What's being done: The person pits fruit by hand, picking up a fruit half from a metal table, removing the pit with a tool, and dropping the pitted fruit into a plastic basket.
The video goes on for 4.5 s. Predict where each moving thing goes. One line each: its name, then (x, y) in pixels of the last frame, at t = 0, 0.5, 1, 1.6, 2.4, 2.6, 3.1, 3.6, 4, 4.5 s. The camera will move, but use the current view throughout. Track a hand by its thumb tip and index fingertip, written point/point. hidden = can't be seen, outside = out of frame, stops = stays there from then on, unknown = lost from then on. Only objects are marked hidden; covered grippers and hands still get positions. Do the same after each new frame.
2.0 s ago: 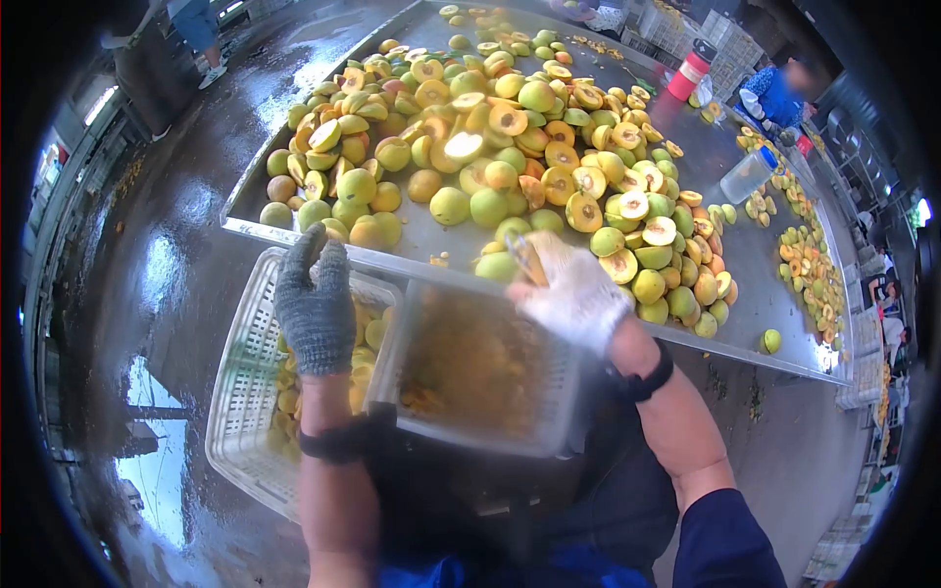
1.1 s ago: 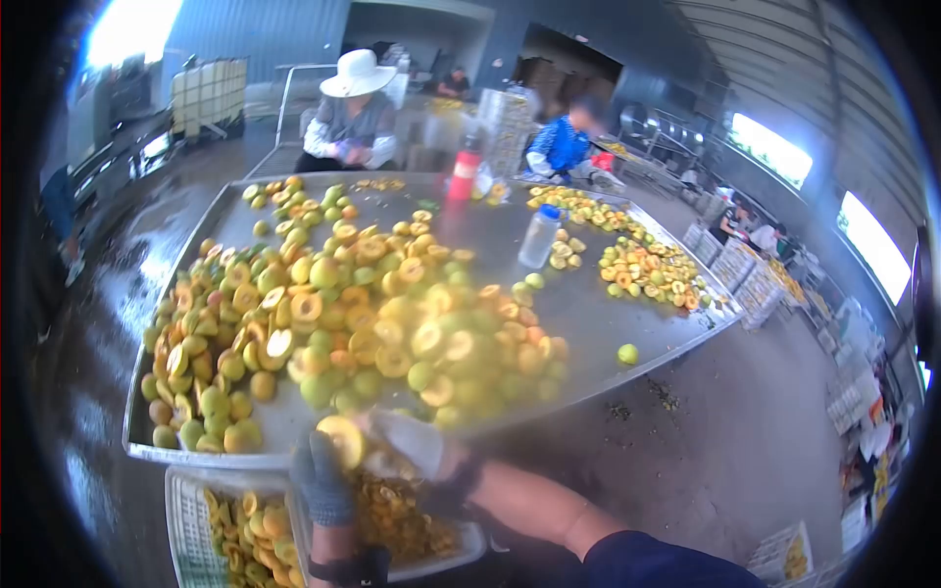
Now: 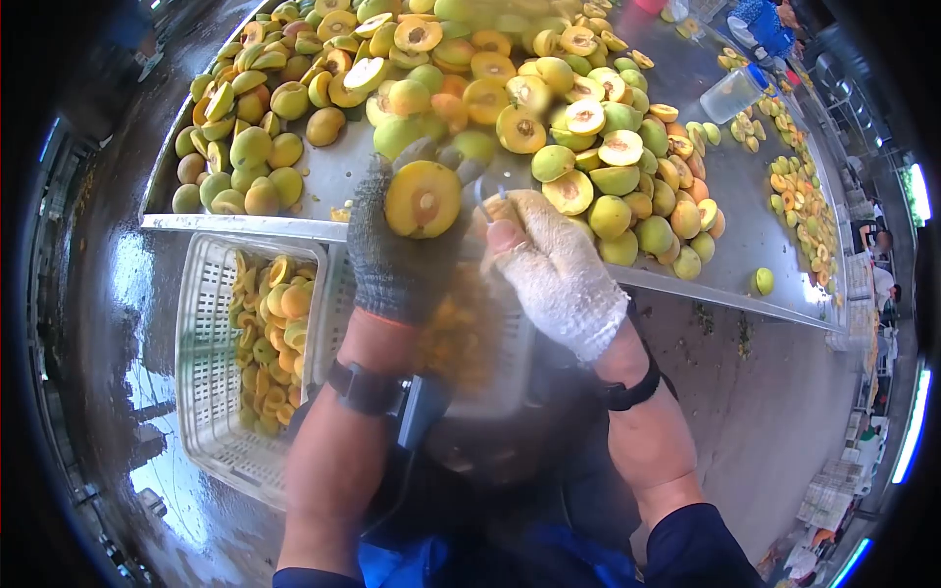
pitting tool with wooden handle: (490, 220) (441, 217) (416, 238) (430, 255) hidden hidden hidden hidden hidden hidden
yellow-green peach half: (422, 200) (415, 198) (403, 214) (423, 228) (441, 207) (438, 209) (459, 217) (450, 234) (376, 222) hidden
left hand: (430, 179)/(433, 147) (394, 177)/(428, 141) (419, 201)/(416, 174) (457, 229)/(456, 197) (423, 182)/(441, 172) (434, 186)/(431, 178) (443, 193)/(453, 191) (452, 211)/(457, 192) (344, 183)/(391, 173) (208, 254)/(207, 238)
right hand: (494, 225)/(495, 224) (447, 229)/(460, 241) (415, 251)/(437, 263) (429, 259)/(452, 288) (444, 261)/(470, 281) (446, 260)/(466, 248) (440, 278)/(460, 271) (445, 297)/(457, 275) (458, 328)/(454, 284) (385, 340)/(394, 313)

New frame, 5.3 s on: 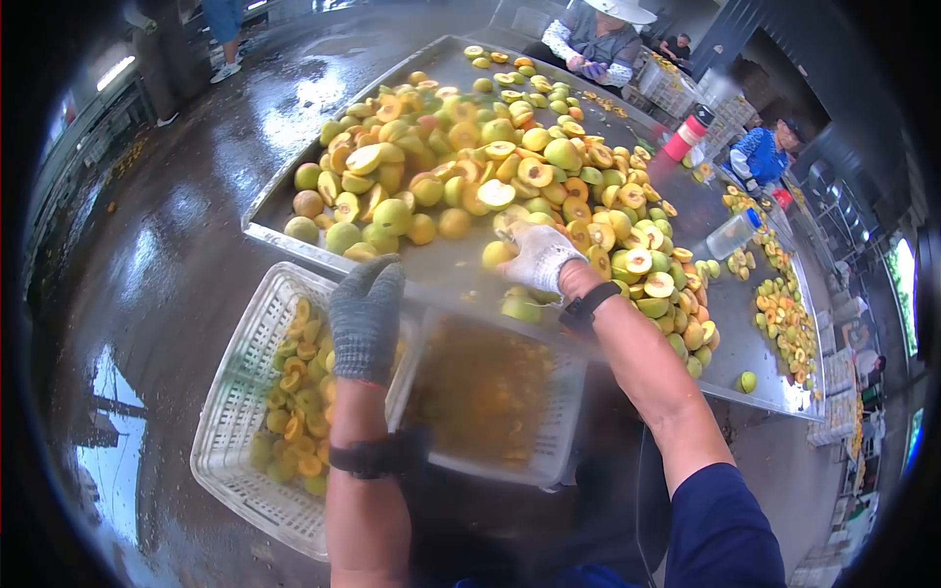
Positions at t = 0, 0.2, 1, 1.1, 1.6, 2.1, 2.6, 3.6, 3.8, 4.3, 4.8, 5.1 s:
pitting tool with wooden handle: hidden (583, 289) (623, 319) (626, 344) (586, 324) hidden hidden hidden hidden hidden hidden (571, 353)
yellow-green peach half: (500, 256) (543, 272) (567, 308) (559, 298) (558, 306) (561, 310) (580, 303) (582, 323) (584, 327) (559, 331) (518, 311) (456, 311)
left hand: (395, 270)/(396, 259) (501, 279)/(494, 254) (568, 289)/(567, 287) (565, 285)/(560, 276) (566, 291)/(560, 270) (568, 300)/(563, 287) (596, 312)/(587, 295) (606, 333)/(572, 301) (603, 320)/(571, 304) (548, 296)/(551, 305) (534, 303)/(525, 276) (476, 313)/(464, 268)
right hand: (501, 262)/(505, 237) (569, 259)/(553, 263) (611, 308)/(603, 318) (622, 310)/(607, 314) (590, 332)/(594, 329) (566, 340)/(575, 341) (587, 325)/(573, 347) (580, 350)/(578, 348) (583, 353)/(581, 350) (580, 362)/(578, 352) (556, 390)/(546, 388) (560, 379)/(561, 356)

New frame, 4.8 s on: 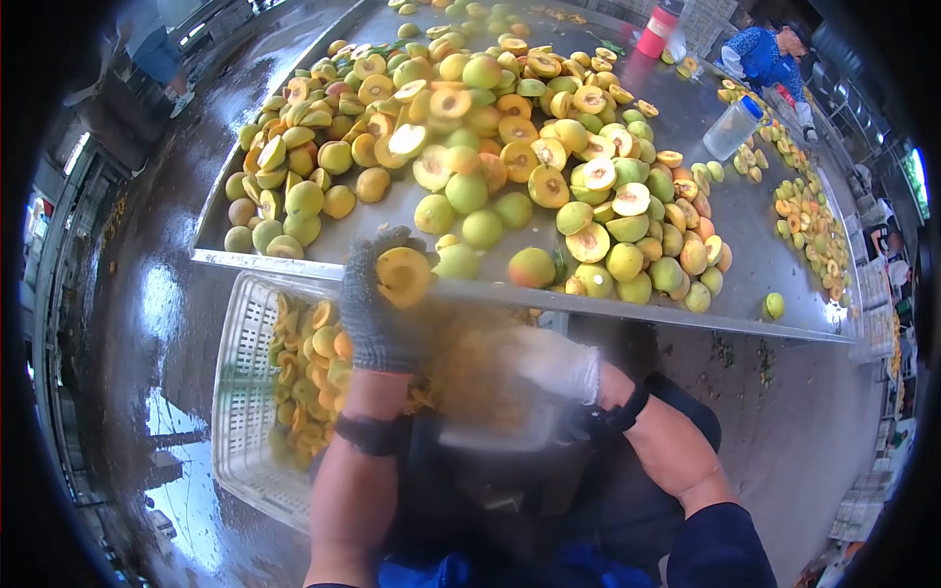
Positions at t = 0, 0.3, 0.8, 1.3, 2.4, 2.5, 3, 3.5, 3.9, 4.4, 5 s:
yellow-green peach half: (403, 276) (329, 294) hidden hidden hidden hidden hidden hidden hidden hidden hidden
yellow-green peach half: (434, 215) (434, 215) (425, 205) (459, 289) (469, 267) (467, 268) (472, 289) (481, 270) (481, 272) (492, 274) (495, 276)
left hand: (420, 262)/(405, 232) (352, 291)/(324, 246) (271, 269)/(275, 248) (446, 270)/(445, 248) (470, 252)/(473, 231) (463, 252)/(471, 233) (490, 273)/(488, 249) (481, 258)/(490, 239) (480, 259)/(485, 242) (521, 264)/(522, 240) (513, 297)/(512, 265)
right hand: (494, 355)/(493, 349) (472, 350)/(481, 318) (432, 225)/(415, 205) (478, 292)/(467, 271) (491, 293)/(506, 282) (483, 294)/(500, 289) (479, 317)/(496, 311) (471, 316)/(488, 305) (469, 311)/(478, 304) (493, 305)/(498, 322) (500, 312)/(522, 314)

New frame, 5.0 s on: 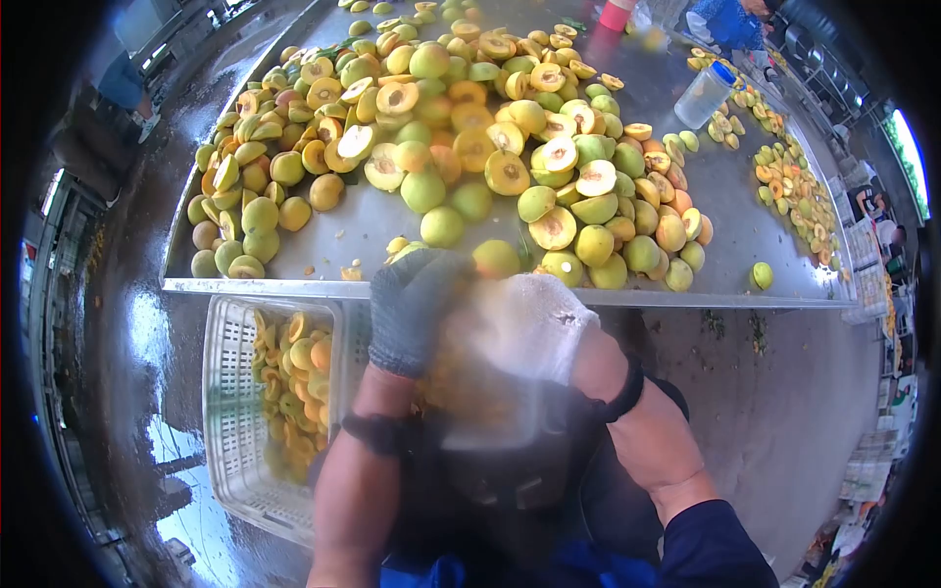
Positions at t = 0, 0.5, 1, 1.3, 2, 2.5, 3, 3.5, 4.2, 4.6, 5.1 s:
pitting tool with wooden handle: hidden (477, 301) hidden hidden hidden hidden hidden (445, 291) hidden hidden hidden
yellow-green peach half: (442, 280) (445, 282) (418, 285) (403, 287) hidden hidden hidden hidden hidden hidden hidden
green-skinned peach half: (443, 226) (443, 226) (443, 226) (443, 226) (433, 227) (431, 293) (451, 291) (422, 276) (410, 289) (417, 283) (411, 296)
left hand: (469, 298)/(464, 264) (462, 271)/(457, 243) (463, 295)/(456, 274) (339, 251)/(404, 238) (252, 301)/(242, 282) (379, 285)/(385, 252) (430, 265)/(442, 253) (421, 265)/(421, 233) (373, 265)/(402, 253) (381, 268)/(405, 250) (440, 293)/(425, 287)
right hand: (455, 316)/(482, 315) (468, 316)/(488, 310) (452, 344)/(460, 328) (461, 354)/(451, 322) (419, 239)/(445, 219) (433, 280)/(418, 276) (450, 298)/(461, 260) (450, 312)/(463, 290) (415, 324)/(439, 316) (414, 336)/(425, 318) (420, 340)/(436, 333)

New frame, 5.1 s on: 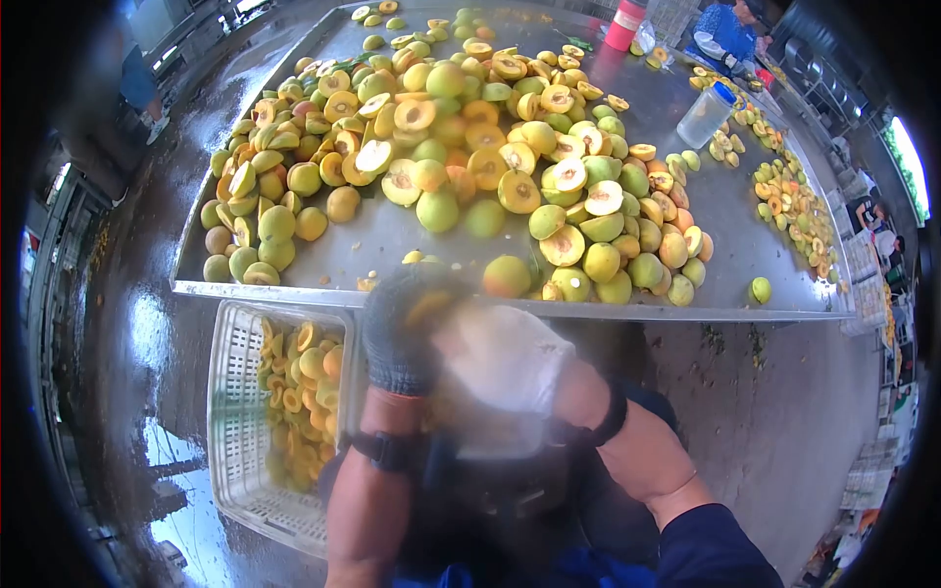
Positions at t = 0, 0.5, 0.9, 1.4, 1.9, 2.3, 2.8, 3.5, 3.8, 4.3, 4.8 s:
pitting tool with wooden handle: hidden hidden hidden hidden hidden (490, 327) (471, 336) hidden hidden hidden hidden
green-skinned peach half: (429, 307) (439, 305) (453, 306) (457, 293) (461, 315) (472, 303) (456, 315) (409, 302) hidden hidden hidden
left hand: (461, 305)/(446, 298) (453, 301)/(456, 288) (455, 289)/(459, 286) (451, 272)/(449, 275) (451, 286)/(465, 295) (481, 312)/(470, 289) (473, 302)/(463, 291) (426, 291)/(414, 261) (317, 325)/(316, 311) (443, 356)/(432, 313) (396, 308)/(393, 288)
right hand: (442, 348)/(455, 342) (447, 346)/(459, 341) (451, 349)/(471, 343) (488, 326)/(496, 314) (468, 354)/(487, 340) (469, 345)/(482, 336) (464, 351)/(485, 342) (477, 350)/(456, 344) (488, 361)/(463, 329) (465, 367)/(469, 314) (496, 279)/(518, 250)

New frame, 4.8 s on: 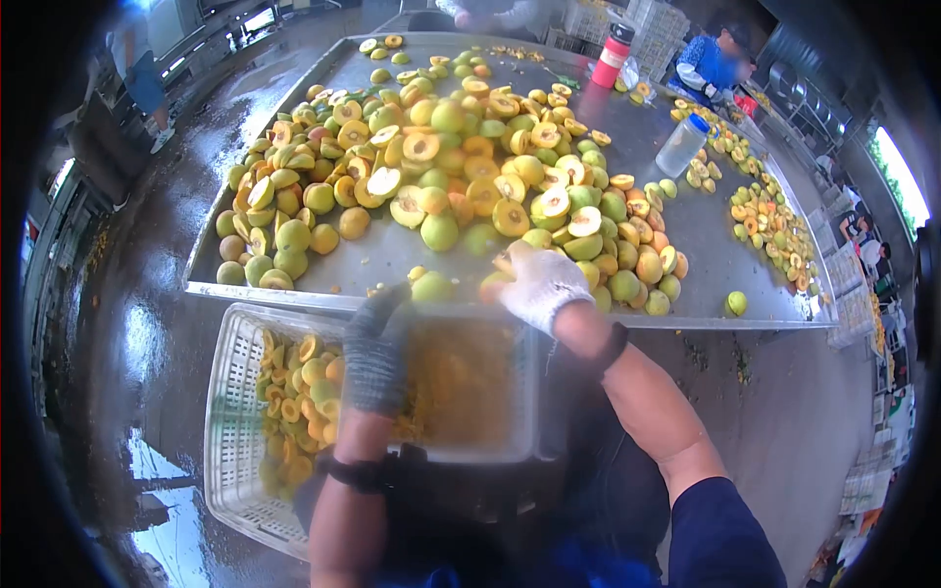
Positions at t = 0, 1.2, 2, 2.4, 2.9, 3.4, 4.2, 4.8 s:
green peach half with red blush: (496, 287) (441, 295) (429, 297) (432, 303) (437, 311) (450, 309) (467, 314) (480, 303)
left hand: (409, 306)/(406, 290) (446, 277)/(438, 259) (430, 284)/(439, 271) (424, 284)/(439, 268) (467, 311)/(449, 292) (457, 297)/(455, 286) (485, 314)/(483, 295) (477, 286)/(483, 282)
right hand: (492, 286)/(511, 263) (477, 299)/(478, 299) (462, 320)/(466, 299) (445, 320)/(463, 310) (449, 335)/(469, 326) (449, 341)/(465, 330) (471, 333)/(485, 356) (483, 332)/(497, 332)

